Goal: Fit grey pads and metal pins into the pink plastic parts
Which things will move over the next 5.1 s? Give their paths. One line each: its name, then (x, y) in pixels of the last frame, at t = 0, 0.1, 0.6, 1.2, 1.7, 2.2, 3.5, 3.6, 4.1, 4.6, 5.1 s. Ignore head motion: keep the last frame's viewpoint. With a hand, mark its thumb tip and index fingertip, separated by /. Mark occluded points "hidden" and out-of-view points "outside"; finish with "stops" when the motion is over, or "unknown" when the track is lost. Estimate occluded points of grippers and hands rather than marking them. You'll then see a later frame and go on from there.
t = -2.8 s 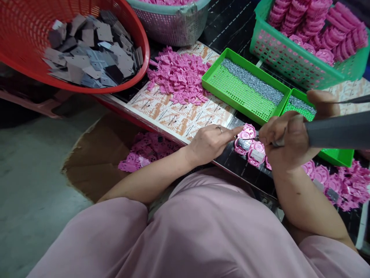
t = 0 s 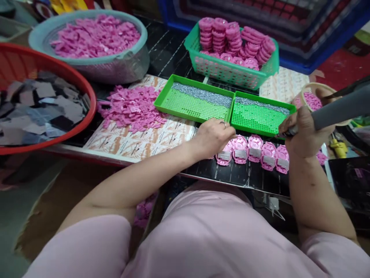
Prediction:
grey electric screwdriver: (334, 113) (344, 106) outside outside hidden hidden hidden hidden hidden hidden hidden
pink toy shell with black pad: hidden (211, 145) (211, 145) (201, 144) (159, 155) (155, 152) (146, 160) stops
pink toy shell with grey pad: (224, 154) (224, 154) (224, 139) (209, 145) (185, 154) (185, 158) (180, 164) (181, 164) (182, 163) (182, 162) (186, 161)
pink toy shell with grey pad: (240, 149) (240, 149) (240, 149) (227, 156) (201, 164) stops
pink toy shell with grey pad: (255, 148) (255, 148) (255, 148) (242, 156) (219, 162) stops
pink toy shell with grey pad: (268, 155) (268, 155) (268, 155) (252, 163) (236, 167) (234, 170) stops
pink toy shell with grey pad: (283, 158) (283, 158) (283, 158) (270, 160) (251, 166) (243, 175) stops
pink toy shell with dark grey pad: (298, 161) (298, 161) (298, 161) (286, 163) (269, 159) hidden (259, 180) stops
left hand: (235, 134)/(228, 135) (239, 123)/(237, 122) (242, 170)/(253, 151) (227, 176)/(240, 160) (198, 187)/(211, 164) (195, 179)/(200, 159) (186, 184)/(192, 166) stops
right hand: (302, 109)/(316, 93) (307, 110)/(320, 95) (344, 130)/outside (255, 175)/(257, 161) (245, 178)/(244, 157) (187, 142)/(183, 138) (159, 142)/(172, 143) (163, 141)/(173, 143) (165, 142)/(168, 142) (179, 143)/(185, 140) (178, 146)/(184, 142)

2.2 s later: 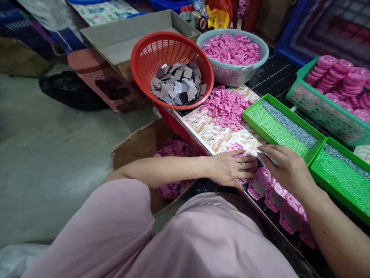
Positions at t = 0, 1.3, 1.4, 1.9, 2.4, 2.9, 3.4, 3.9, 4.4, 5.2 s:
pink toy shell with black pad: (234, 150) (229, 154) (229, 154) (229, 154) (231, 154) (232, 154) (231, 154) (231, 154) (231, 152) (228, 157)
left hand: (245, 191)/(256, 176) (236, 190)/(249, 179) (236, 191)/(249, 178) (236, 191)/(249, 179) (235, 191)/(248, 177) (235, 191)/(248, 178) (235, 190)/(248, 177) (235, 191)/(248, 177) (236, 188)/(248, 175) (226, 166)/(235, 157)
right hand: (260, 156)/(257, 150) (235, 142)/(239, 147) (235, 142)/(238, 147) (234, 143)/(235, 144) (253, 153)/(253, 151) (250, 155)/(251, 153) (245, 152)/(249, 155) (246, 148)/(251, 147) (242, 132)/(240, 130) (270, 155)/(268, 152)

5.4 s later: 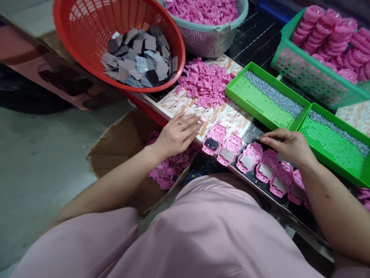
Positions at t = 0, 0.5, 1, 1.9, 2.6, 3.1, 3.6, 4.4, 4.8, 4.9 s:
pink toy shell with grey pad: (267, 165) (267, 165) (267, 165) (267, 165) (267, 162) (268, 169) (267, 167) (277, 175) (265, 157) (267, 158)
left hand: (195, 132)/(203, 124) (248, 172)/(256, 161) (242, 155)/(247, 145) (226, 117)/(231, 114) (265, 176)/(264, 175) (268, 160)/(272, 156) (244, 120)/(248, 119) (264, 137)/(262, 135) (279, 189)/(272, 186) (279, 188)/(273, 187)
right hand: (261, 139)/(260, 138) (253, 139)/(255, 139) (249, 128)/(253, 124) (255, 120)/(248, 115) (265, 147)/(268, 146) (278, 152)/(277, 146) (288, 159)/(285, 154) (281, 156)/(280, 156) (276, 156)/(279, 153) (276, 156)/(282, 151)

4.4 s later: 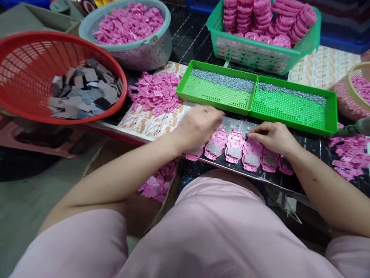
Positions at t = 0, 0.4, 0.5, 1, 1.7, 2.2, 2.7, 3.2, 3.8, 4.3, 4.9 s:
pink toy shell with grey pad: (252, 154) (234, 141) stops
pink toy shell with grey pad: (269, 159) (253, 154) (255, 153) (252, 155) (252, 155) (252, 155) (249, 145) (252, 146) stops
pink toy shell with grey pad: (285, 164) (285, 164) (285, 164) (285, 164) (285, 164) (285, 164) (270, 153) (271, 157) (268, 146) stops
pink toy shell with dark grey pad: (287, 165) (287, 165) (287, 165) (287, 165) (287, 165) (287, 165) (287, 165) (287, 165) (289, 155) (286, 157) (286, 156)
left hand: (218, 123)/(219, 123) (250, 166)/(247, 165) (251, 166)/(248, 166) (247, 138)/(245, 132) (157, 118)/(157, 118) (183, 112)/(180, 110) (264, 161)/(263, 164) (271, 151)/(276, 145) (284, 177)/(294, 161) (279, 169)/(290, 164) (278, 169)/(289, 164)
right hand: (248, 135)/(249, 135) (245, 136)/(249, 133) (245, 137)/(251, 130) (242, 145)/(241, 130) (274, 128)/(270, 129) (273, 135)/(271, 136) (263, 136)/(261, 136) (281, 134)/(277, 133) (294, 137)/(293, 138) (279, 139)/(281, 140) (324, 154)/(318, 150)

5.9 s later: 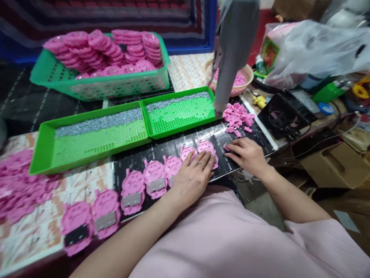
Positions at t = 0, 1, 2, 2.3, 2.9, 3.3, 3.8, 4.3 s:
pink toy shell with dark grey pad: (208, 154) (205, 155) (205, 153) (204, 153) (192, 162) stops
small pink plastic piece: (227, 148) (218, 143) (234, 137) (238, 135) (196, 153) (185, 151) (185, 152) hidden
left hand: (212, 169)/(215, 158) (210, 169)/(215, 158) (209, 167)/(214, 158) (211, 168)/(213, 159) (193, 179)/(195, 167) (194, 177)/(195, 166) stops
right hand: (228, 153)/(227, 147) (221, 147)/(218, 145) (222, 141)/(219, 136) (240, 139)/(240, 136) (205, 154)/(199, 152) (194, 151)/(188, 152) (188, 154)/(189, 152) (233, 133)/(235, 130)

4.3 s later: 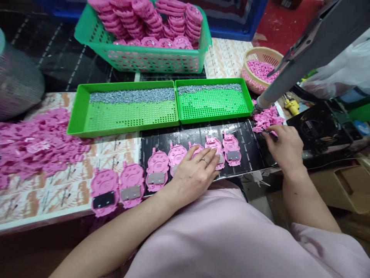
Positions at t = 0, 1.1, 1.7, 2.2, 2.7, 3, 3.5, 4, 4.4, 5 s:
pink toy shell with grey pad: (157, 171) (157, 171) (157, 171) (157, 171) (157, 171) (157, 171) (158, 165) (163, 164) (159, 161) (158, 159)
pink toy shell with grey pad: (177, 158) (177, 158) (177, 158) (177, 158) (177, 158) (177, 158) (177, 166) (178, 163) (174, 160) (177, 163)
pink toy shell with grey pad: (197, 151) (197, 151) (199, 160) (197, 159) (197, 159) (197, 169) stops
small pink plastic piece: (264, 131) (191, 175) (193, 149) (194, 148) hidden hidden hidden hidden hidden hidden
small pink plastic piece: hidden hidden hidden hidden (254, 135) (202, 171) (168, 160) (167, 154) (167, 152) (173, 151)
left hand: (218, 167)/(220, 157) (192, 179)/(194, 190) (200, 175)/(205, 168) (201, 175)/(204, 167) (199, 174)/(203, 168) (203, 174)/(209, 168) (168, 182)/(174, 171) (180, 180)/(185, 170) (180, 178)/(186, 169) (177, 176)/(182, 169)
right hand: (262, 133)/(263, 130) (205, 179)/(190, 181) (200, 152)/(196, 150) (206, 148)/(203, 143) (254, 135)/(254, 132) (217, 169)/(207, 171) (184, 158)/(179, 156) (180, 152)/(178, 152) (174, 155)/(176, 152) (260, 122)/(257, 120)

